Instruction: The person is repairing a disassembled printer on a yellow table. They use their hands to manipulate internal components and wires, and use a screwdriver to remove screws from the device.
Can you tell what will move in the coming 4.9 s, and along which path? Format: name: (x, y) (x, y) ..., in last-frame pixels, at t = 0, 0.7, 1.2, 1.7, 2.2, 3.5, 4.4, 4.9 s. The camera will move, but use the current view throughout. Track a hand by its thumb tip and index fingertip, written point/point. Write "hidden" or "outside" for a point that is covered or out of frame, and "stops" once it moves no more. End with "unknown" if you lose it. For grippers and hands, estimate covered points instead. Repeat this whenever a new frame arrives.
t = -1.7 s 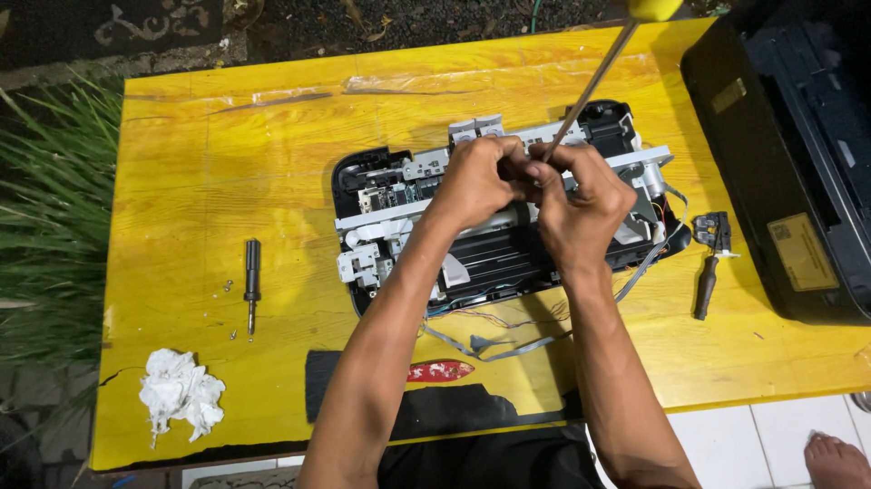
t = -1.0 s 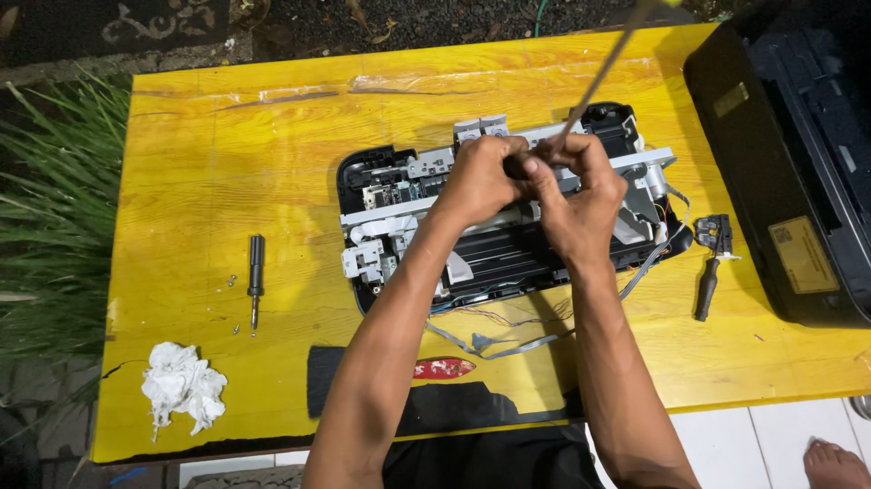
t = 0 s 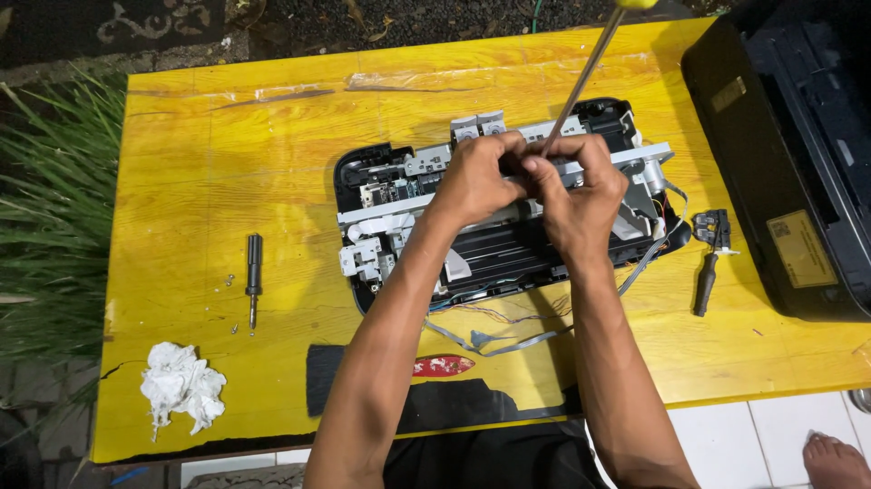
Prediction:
long yellow-handled screwdriver: (585, 76) (593, 72) (591, 69) (637, 85) (700, 101) (585, 134) (530, 95) (531, 92)
small silver screw: hidden hidden hidden hidden hidden (272, 292) (237, 332) hidden
left hand: (539, 189)/(526, 173) (535, 184)/(523, 172) (535, 176)/(526, 167) (522, 179)/(538, 168) (526, 190)/(548, 169) (294, 288)/(290, 281) (272, 327)/(265, 324) (268, 330)/(261, 327)
right hand: (528, 154)/(541, 150) (525, 156)/(532, 146) (528, 152)/(541, 136) (560, 144)/(558, 128) (600, 137)/(596, 121) (576, 157)/(567, 134) (544, 151)/(536, 139) (538, 163)/(538, 139)

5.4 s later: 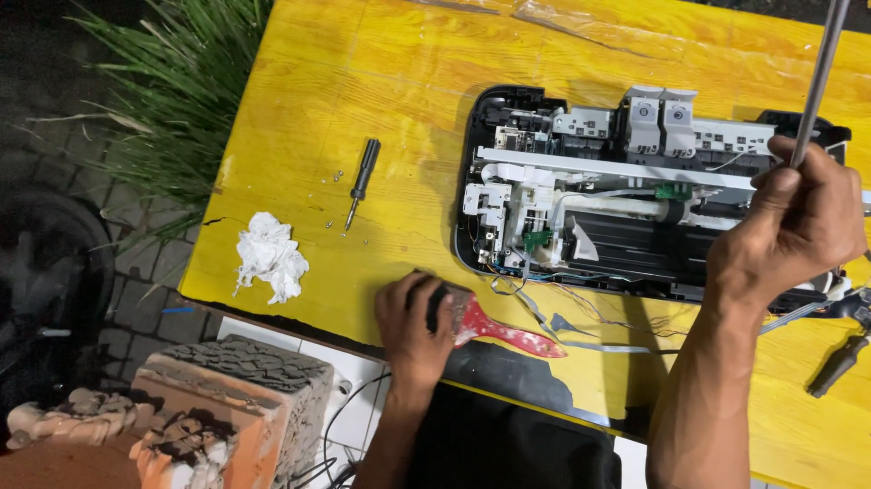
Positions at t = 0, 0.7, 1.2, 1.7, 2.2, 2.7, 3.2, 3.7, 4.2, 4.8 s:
long yellow-handled screwdriver: (821, 79) (702, 69) (734, 67) (766, 68) (775, 78) (590, 165) (701, 187) outside outside (588, 255)
red-handled paintbrush: (470, 319) (501, 325) stops
small green circuit boards with ribbon cable: (538, 240) (538, 240) (530, 228) (558, 248) (529, 296) (545, 299) (683, 318) outside (792, 327) (792, 327)
left hand: (448, 296)/(436, 282) (488, 256)/(511, 231) (533, 234)/(520, 218) (565, 253)/(548, 241) (539, 305)/(522, 287) (559, 317)/(531, 287) (663, 351)/(675, 297) (667, 382)/(677, 347) (666, 378)/(677, 345) (643, 331)/(642, 332)
right hand: (789, 176)/(779, 140) (739, 153)/(726, 145) (762, 149)/(740, 143) (773, 148)/(752, 141) (774, 154)/(754, 147) (636, 279)/(627, 264) (685, 294)/(692, 289) outside (845, 338)/outside (632, 359)/(638, 356)

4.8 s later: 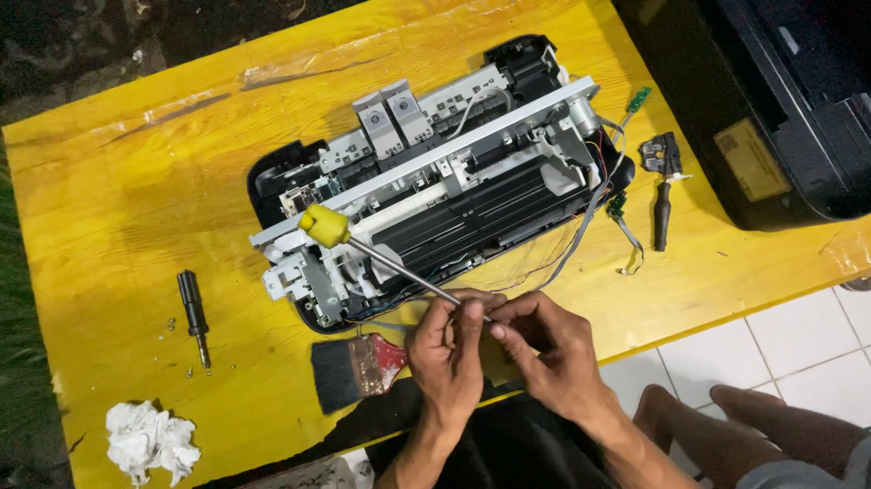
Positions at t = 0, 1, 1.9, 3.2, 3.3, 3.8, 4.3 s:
long yellow-handled screwdriver: (401, 270) (436, 250) (269, 297) (240, 263) (237, 264) (239, 286) (239, 286)
thin dark precision screwdriver: (661, 212) (573, 269) (365, 330) (269, 280) (272, 280) (271, 288) (275, 298)
left hand: (477, 306)/(487, 302) (487, 294)/(496, 287) (343, 326)/(357, 317) (268, 293)/(254, 289) (269, 293)/(253, 289) (271, 293)/(236, 288) (288, 288)/(289, 255)
right hand: (492, 330)/(498, 323) (562, 271)/(576, 248) (375, 366)/(361, 310) (400, 389)/(389, 363) (401, 384)/(388, 360) (508, 268)/(509, 237) (524, 247)/(588, 196)

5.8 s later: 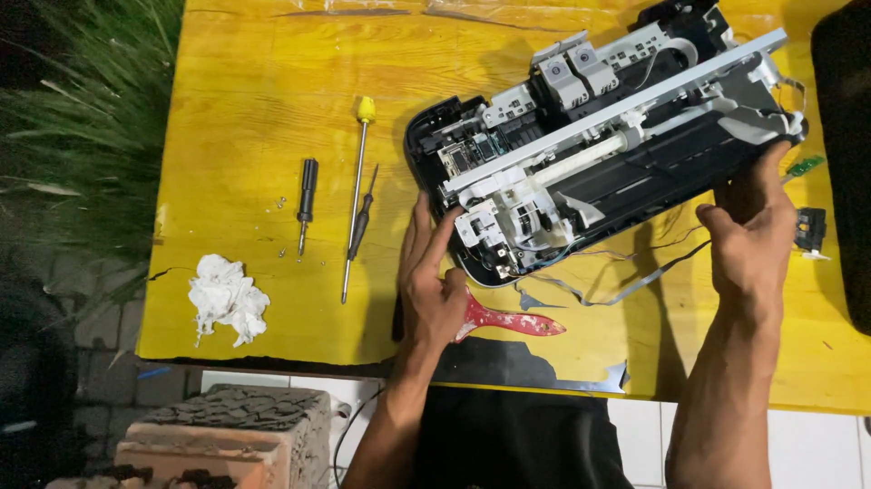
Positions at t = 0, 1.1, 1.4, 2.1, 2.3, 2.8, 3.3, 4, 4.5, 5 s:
long yellow-handled screwdriver: (357, 194) (357, 194) (357, 194) (351, 195) (352, 192) (341, 192) (419, 168) (721, 258) (708, 196) (712, 132)
red-handled paintbrush: (475, 315) (453, 315) (434, 320) (395, 311) stops
left hand: (446, 275)/(454, 208) (479, 309)/(459, 266) (443, 312)/(439, 285) (349, 280)/(331, 267) (341, 280)/(339, 269) (320, 267)/(320, 260) (367, 286)/(372, 280) (546, 326)/(547, 304) (464, 266)/(462, 247) (499, 219)/(510, 197)
right hand: (703, 203)/(775, 130) (583, 339)/(571, 324) (456, 359)/(441, 328) (445, 352)/(425, 330) (442, 352)/(422, 331) (447, 350)/(421, 330) (455, 362)/(447, 338) (661, 265)/(654, 262) (619, 213)/(616, 213) (569, 199)/(569, 201)

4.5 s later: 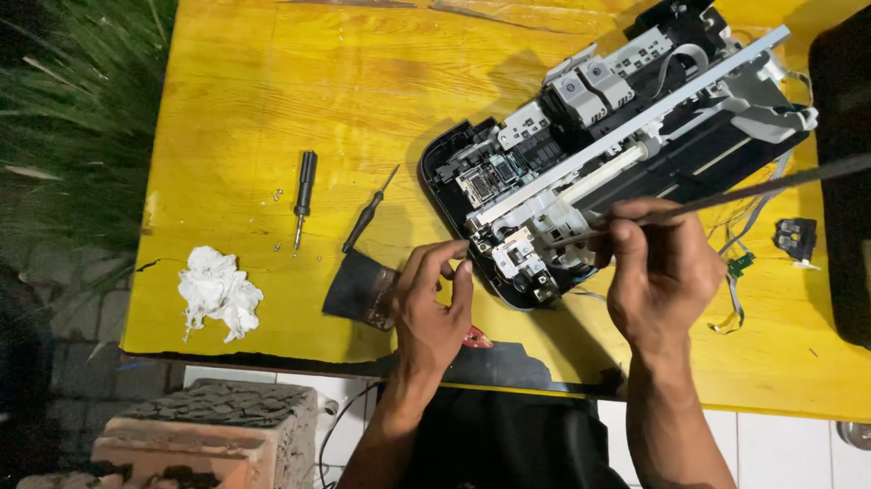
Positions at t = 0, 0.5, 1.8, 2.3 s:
long yellow-handled screwdriver: (714, 201) (721, 137) (628, 185) (655, 140)
left hand: (464, 263)/(463, 245) (505, 217)/(517, 195) (558, 222)/(585, 173) (582, 215)/(590, 184)
right hand: (626, 215)/(622, 215) (576, 199)/(575, 201) (551, 240)/(553, 247) (562, 216)/(558, 202)

